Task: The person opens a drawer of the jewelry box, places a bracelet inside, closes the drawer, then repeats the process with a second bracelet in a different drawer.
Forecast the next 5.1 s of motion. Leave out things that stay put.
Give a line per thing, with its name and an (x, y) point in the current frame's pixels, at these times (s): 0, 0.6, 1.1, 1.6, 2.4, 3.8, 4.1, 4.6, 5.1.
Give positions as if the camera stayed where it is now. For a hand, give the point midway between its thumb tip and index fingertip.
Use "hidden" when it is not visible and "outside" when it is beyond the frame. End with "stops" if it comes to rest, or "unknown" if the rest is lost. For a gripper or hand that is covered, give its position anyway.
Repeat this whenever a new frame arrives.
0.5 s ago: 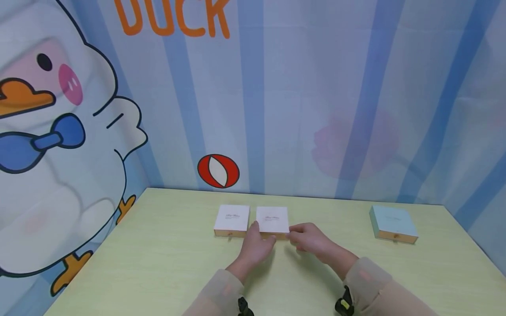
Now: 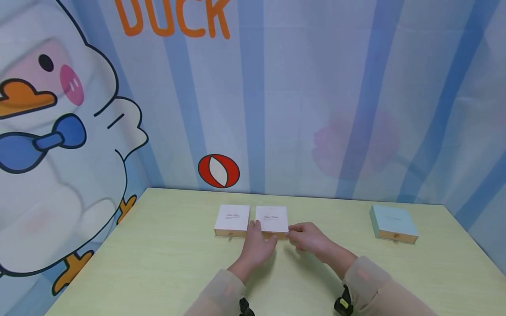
light blue jewelry box: (394, 224) (394, 224) (394, 224) (394, 224) (394, 224) (394, 224) (394, 222) (392, 224) (382, 228)
left hand: (265, 222) (271, 221) (283, 219) (295, 218) (315, 222) (353, 227) (353, 228) stops
right hand: (284, 227) (294, 223) (312, 220) (328, 219) (360, 221) (405, 220) (401, 219) (396, 221) (387, 224)

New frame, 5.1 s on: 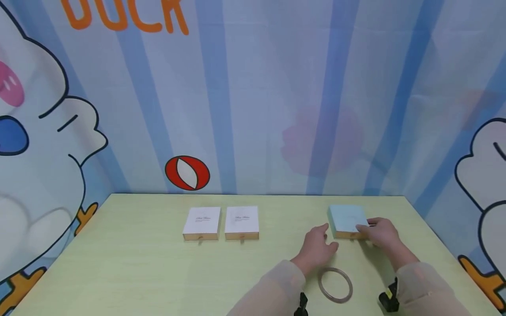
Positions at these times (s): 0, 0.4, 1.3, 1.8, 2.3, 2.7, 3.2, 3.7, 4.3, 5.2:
light blue jewelry box: (349, 221) (340, 225) (323, 231) (315, 234) (315, 234) (316, 233) stops
left hand: (325, 226) (322, 226) (306, 233) (300, 229) (299, 218) stops
right hand: (354, 217) (346, 221) (331, 228) (324, 230) (324, 229) (327, 235) (317, 241) (316, 245) stops

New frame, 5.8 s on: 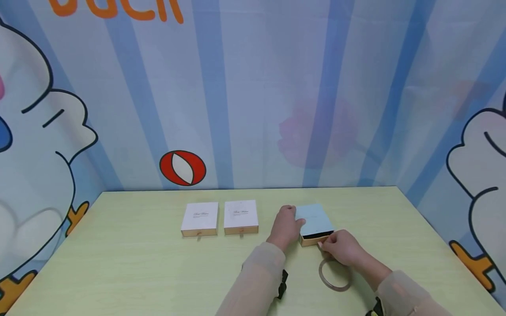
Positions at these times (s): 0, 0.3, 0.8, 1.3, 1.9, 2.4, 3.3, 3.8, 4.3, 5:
right hand: (317, 243) (317, 244) (316, 243) (318, 246) (319, 248) (320, 251) (322, 254) (322, 255) (322, 253) (330, 257)

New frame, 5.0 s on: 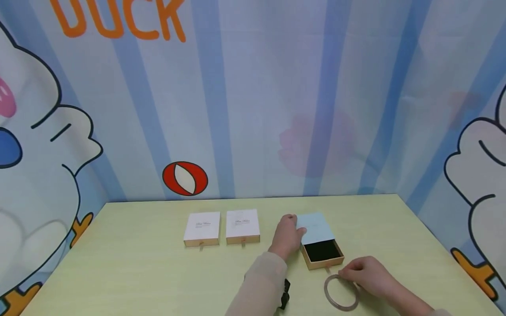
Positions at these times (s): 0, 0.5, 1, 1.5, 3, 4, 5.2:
pale bangle bracelet: (342, 292) (342, 292) (342, 292) (342, 292) (342, 292) (339, 286) (339, 282)
right hand: (332, 265) (324, 260) (324, 263) (328, 265) (341, 273) (342, 270) (343, 267)

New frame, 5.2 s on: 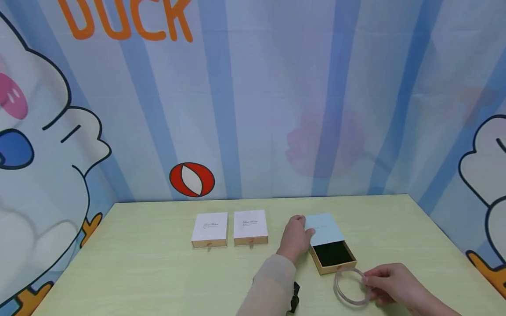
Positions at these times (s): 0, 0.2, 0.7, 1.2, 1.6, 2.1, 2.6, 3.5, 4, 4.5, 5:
pale bangle bracelet: (353, 286) (352, 285) (354, 282) (354, 279) (355, 277) (354, 276) (354, 275) (353, 271) stops

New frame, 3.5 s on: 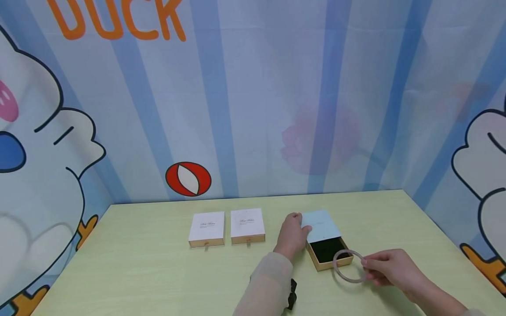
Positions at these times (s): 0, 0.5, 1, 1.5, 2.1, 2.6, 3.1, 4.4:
pale bangle bracelet: (349, 267) (349, 265) (348, 264) (348, 264) (347, 263) (346, 263) (345, 262) (340, 257)

